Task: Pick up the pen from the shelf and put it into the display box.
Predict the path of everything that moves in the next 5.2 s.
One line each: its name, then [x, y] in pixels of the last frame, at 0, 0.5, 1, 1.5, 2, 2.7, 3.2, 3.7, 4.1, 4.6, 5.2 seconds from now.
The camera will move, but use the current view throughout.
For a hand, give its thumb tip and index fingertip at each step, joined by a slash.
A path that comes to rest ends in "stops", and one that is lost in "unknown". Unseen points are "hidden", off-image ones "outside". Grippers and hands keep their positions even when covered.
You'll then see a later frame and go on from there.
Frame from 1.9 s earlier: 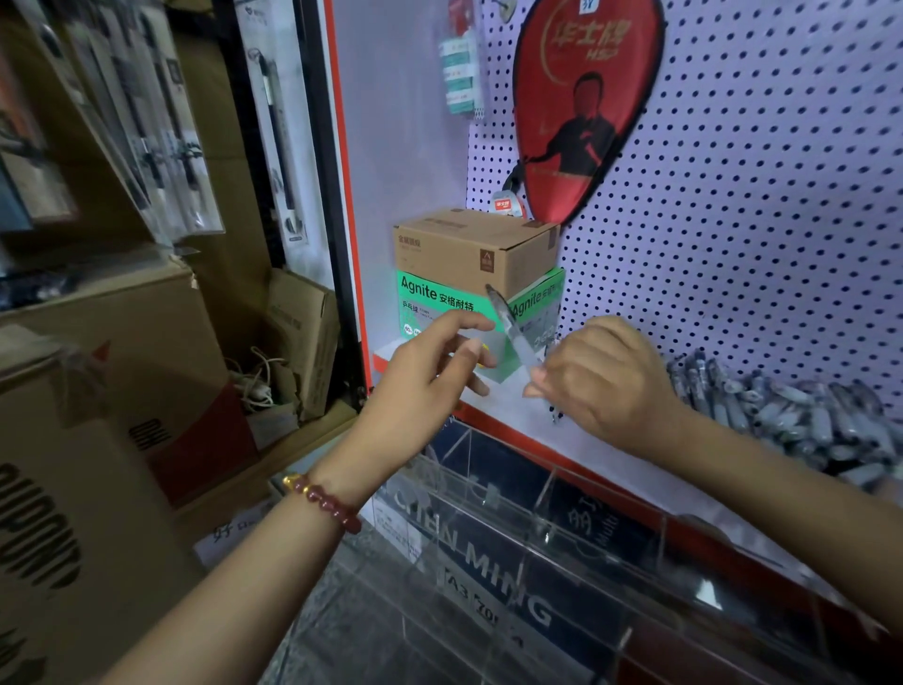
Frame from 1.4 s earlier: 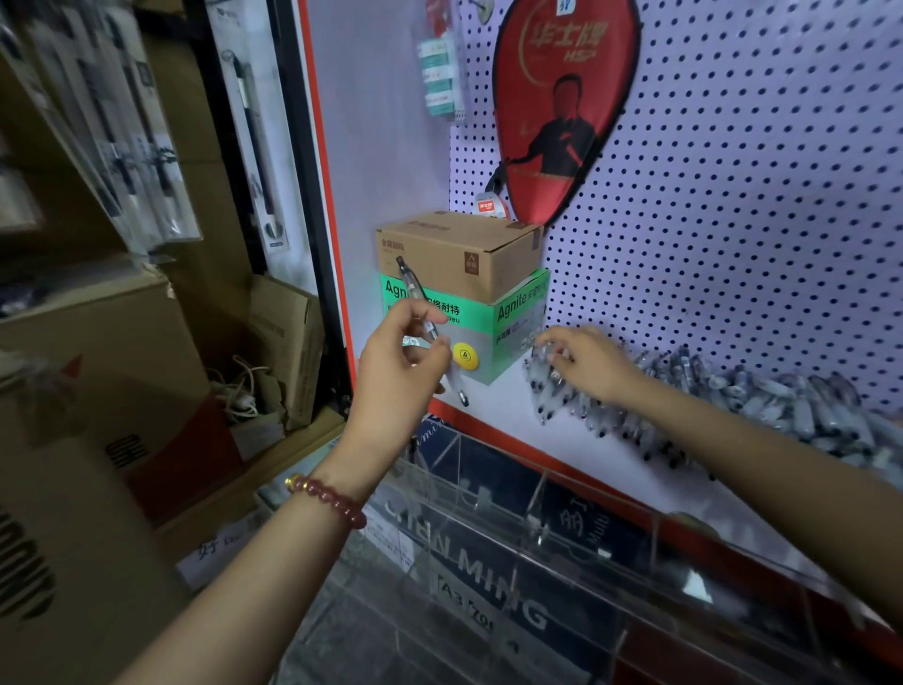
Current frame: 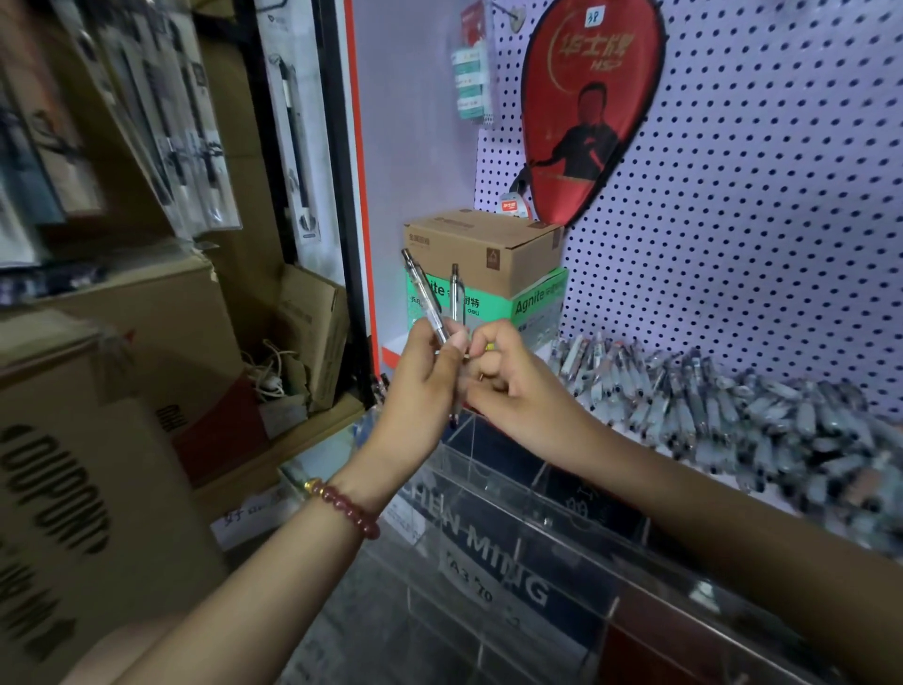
clear pen with black tip: [436, 319] [453, 320] [469, 363] hidden hidden hidden hidden hidden hidden hidden hidden
clear pen with black tip: [457, 328] [471, 319] [481, 365] hidden hidden hidden hidden hidden hidden hidden hidden
left hand: [463, 332]/[470, 336] [458, 365]/[434, 291] [446, 408]/[404, 344] [446, 404]/[431, 345] [447, 381]/[423, 368] [440, 356]/[431, 364] [441, 389]/[417, 338] [434, 373]/[428, 368] [438, 378]/[436, 354] [441, 341]/[456, 331] [449, 345]/[466, 348]
right hand: [454, 378]/[462, 358] [437, 307]/[435, 326] [464, 358]/[471, 372] [455, 395]/[434, 374] [465, 400]/[441, 373] [444, 403]/[430, 416] [437, 412]/[405, 428] [452, 411]/[423, 412] [453, 393]/[432, 409] [555, 396]/[537, 385] [558, 375]/[547, 388]

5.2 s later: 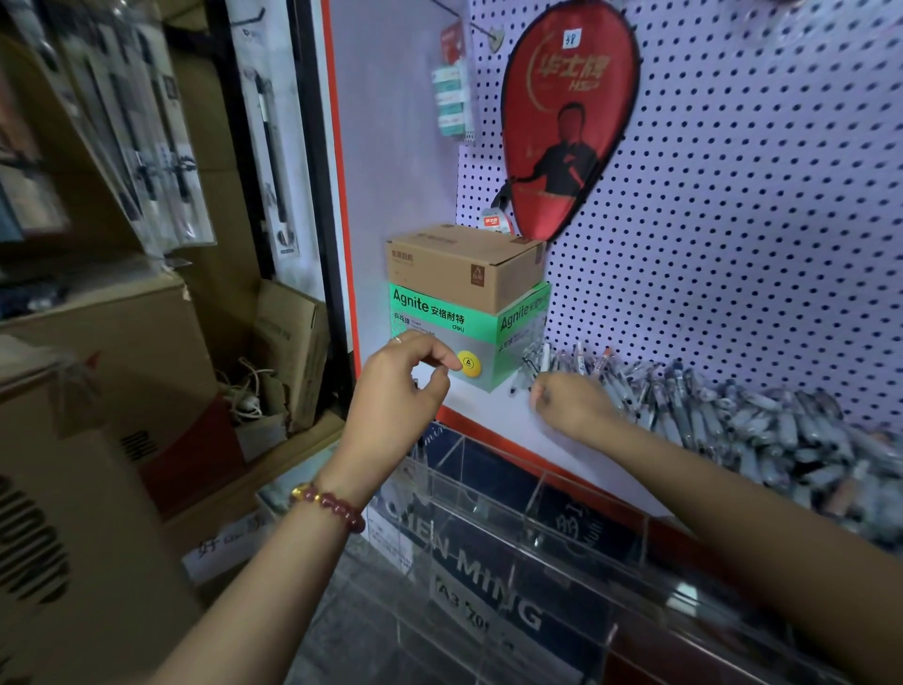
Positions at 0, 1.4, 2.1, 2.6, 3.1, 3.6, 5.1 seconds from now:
clear pen with black tip: hidden [436, 366] [445, 377] [426, 393] [416, 369] [415, 378] hidden
clear pen with dark grip: hidden hidden [437, 323] [431, 325] [430, 337] [431, 370] hidden
left hand: [438, 366]/[455, 368] [442, 334]/[450, 322] [442, 344]/[450, 323] [441, 348]/[450, 332] [424, 349]/[439, 322] [427, 358]/[437, 344] [426, 410]/[400, 376]
right hand: [545, 391]/[535, 404] [534, 413]/[550, 421] [435, 388]/[470, 403] [416, 388]/[425, 400] [419, 393]/[426, 398] [431, 424]/[450, 431] [429, 412]/[416, 378]

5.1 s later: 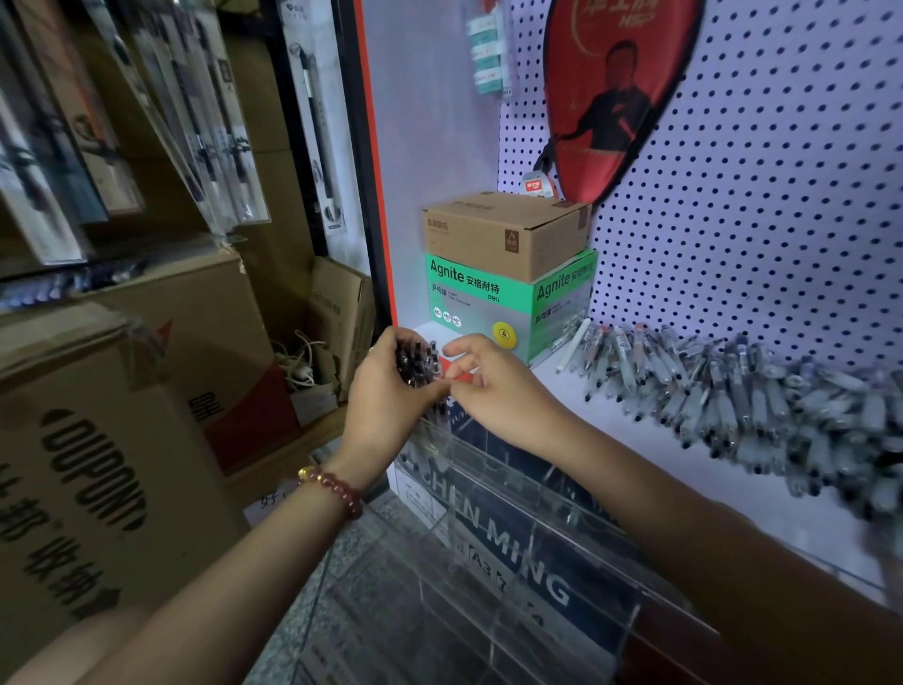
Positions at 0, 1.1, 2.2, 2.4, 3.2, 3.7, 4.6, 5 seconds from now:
clear pen with black clip: hidden hidden [531, 296] [473, 305] [429, 267] [425, 304] [555, 236] [522, 288]
white pen: [573, 346] [573, 346] [573, 346] [570, 347] [559, 348] [468, 243] [544, 276] [513, 323]
left hand: [450, 377]/[423, 342] [455, 313]/[462, 322] [482, 307]/[497, 287] [488, 304]/[506, 280] [432, 287]/[463, 282] [434, 287]/[454, 293] [512, 433]/[504, 339] [457, 372]/[456, 371]
right hand: [450, 378]/[440, 344] [584, 377]/[537, 354] [561, 323]/[579, 319] [512, 367]/[532, 364] [564, 361]/[569, 369] [479, 313]/[482, 303] [533, 246]/[531, 284] [496, 301]/[504, 325]

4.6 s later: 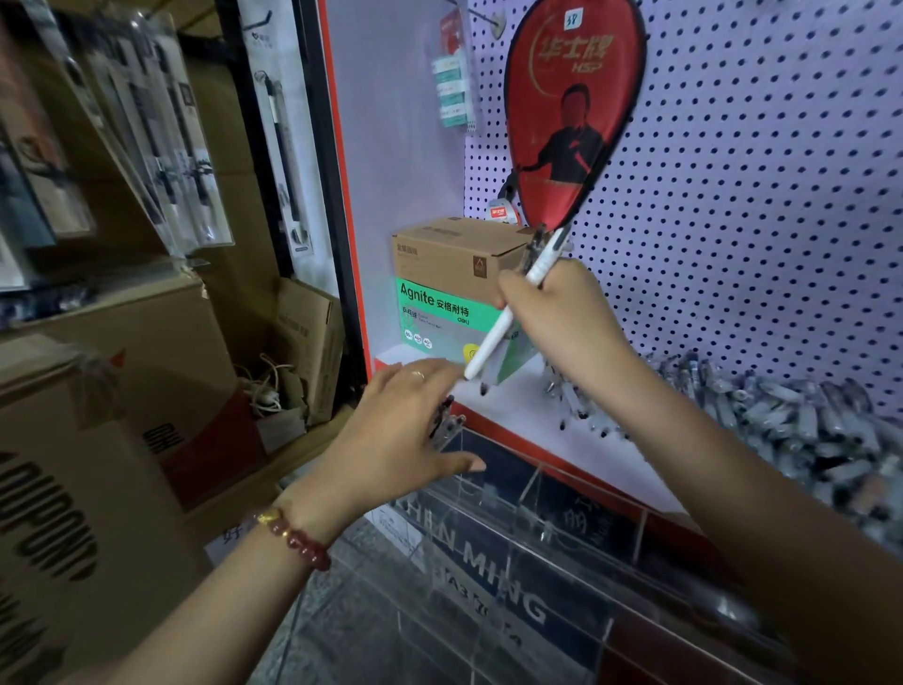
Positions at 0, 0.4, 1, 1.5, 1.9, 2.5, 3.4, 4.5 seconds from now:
clear pen with black clip: [522, 268] [492, 316] [432, 387] hidden hidden hidden hidden hidden
white pen: [514, 306] [485, 350] [437, 412] [419, 426] [420, 421] [410, 413] hidden hidden
left hand: [487, 457]/[476, 364] [431, 397]/[430, 396] [432, 372]/[422, 360] [421, 449]/[388, 346] [432, 428]/[420, 393] [422, 396]/[403, 376] [437, 372]/[445, 357] [492, 381]/[512, 373]
right hand: [502, 278]/[501, 312] [468, 329]/[477, 352] [412, 413]/[427, 393] [414, 415]/[426, 382] [427, 411]/[427, 393] [448, 416]/[413, 407] [570, 406]/[566, 383] [622, 318]/[606, 305]

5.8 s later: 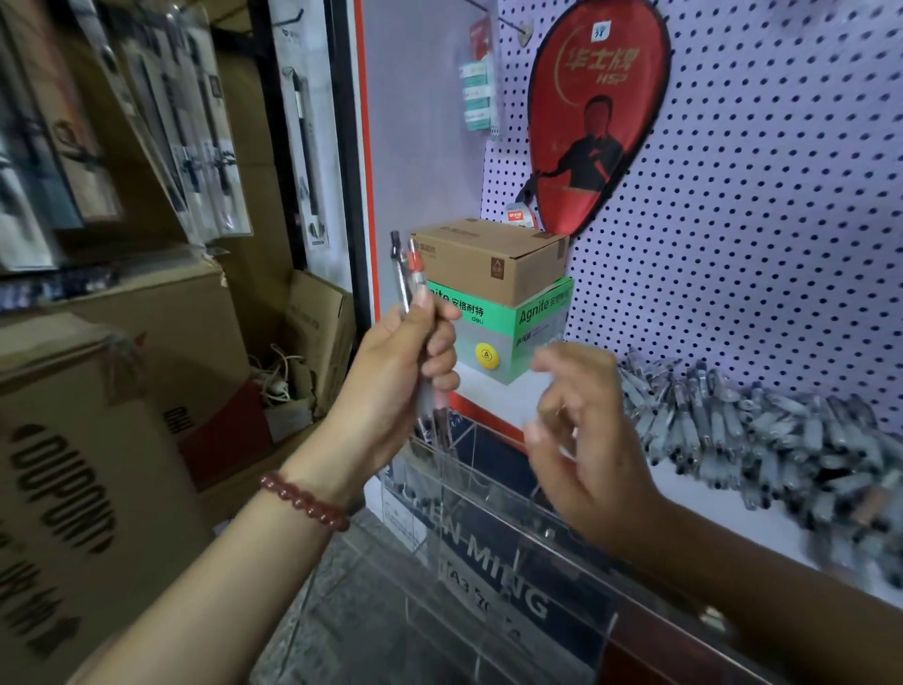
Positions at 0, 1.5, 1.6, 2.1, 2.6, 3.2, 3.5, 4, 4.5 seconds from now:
clear pen with black tip: [408, 311] [454, 379] [446, 389] [442, 393] [447, 415] hidden hidden hidden hidden
clear pen with red clip: [426, 332] [459, 388] [453, 403] [438, 424] [438, 426] [416, 413] stops
left hand: [430, 283]/[461, 314] [437, 370]/[415, 367] [433, 379]/[413, 369] [428, 364]/[413, 361] [446, 373]/[413, 340] [461, 417]/[431, 352] [444, 419]/[380, 331] [460, 420]/[425, 388] [444, 431]/[412, 392]
right hand: [521, 409]/[518, 344] [441, 358]/[458, 383] [432, 373]/[453, 393] [422, 424]/[448, 421] [428, 425]/[440, 386] [425, 436]/[435, 387] [431, 434]/[440, 413] [437, 424]/[436, 419] [435, 433]/[452, 429]

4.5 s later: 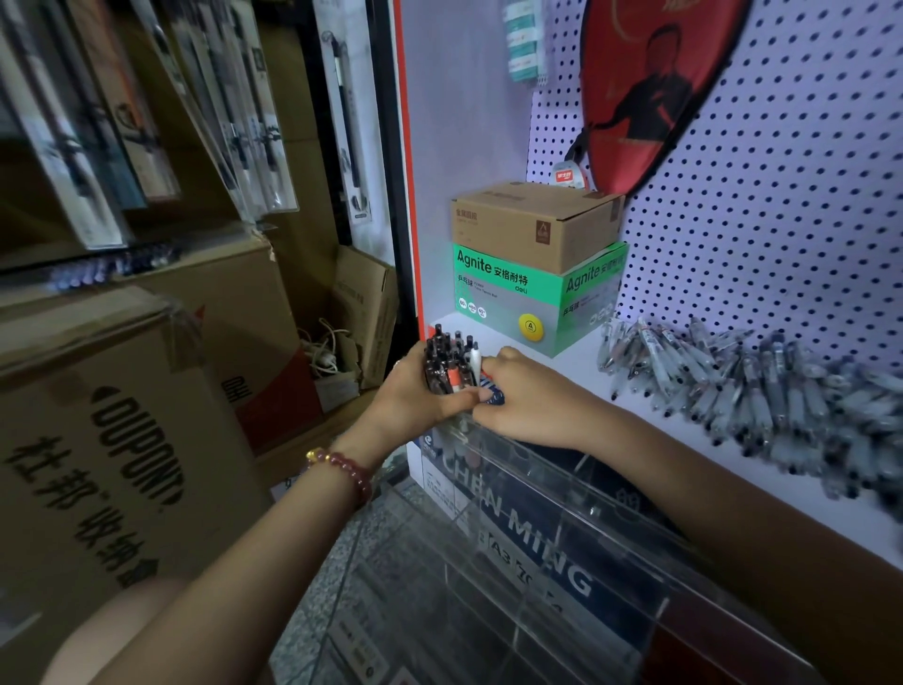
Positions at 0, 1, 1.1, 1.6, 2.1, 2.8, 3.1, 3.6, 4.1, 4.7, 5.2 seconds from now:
clear pen with red clip: hidden hidden hidden [587, 283] [557, 265] [516, 328] [496, 374] hidden hidden hidden hidden
left hand: [484, 402]/[452, 363] [541, 366]/[539, 348] [541, 377]/[541, 358] [499, 354]/[495, 353] [496, 356]/[490, 357] [474, 347]/[479, 352] [479, 347]/[481, 347] [478, 360]/[485, 348] [491, 346]/[487, 339] [540, 343]/[584, 347] [570, 342]/[606, 339]
right hand: [475, 403]/[493, 400] [618, 353]/[595, 354] [617, 347]/[593, 344] [645, 212]/[638, 211] [539, 286]/[528, 267] [481, 370]/[501, 383] [467, 376]/[482, 363] [480, 388]/[495, 392] [519, 346]/[522, 360] [658, 380]/[650, 350] [679, 315]/[687, 322]

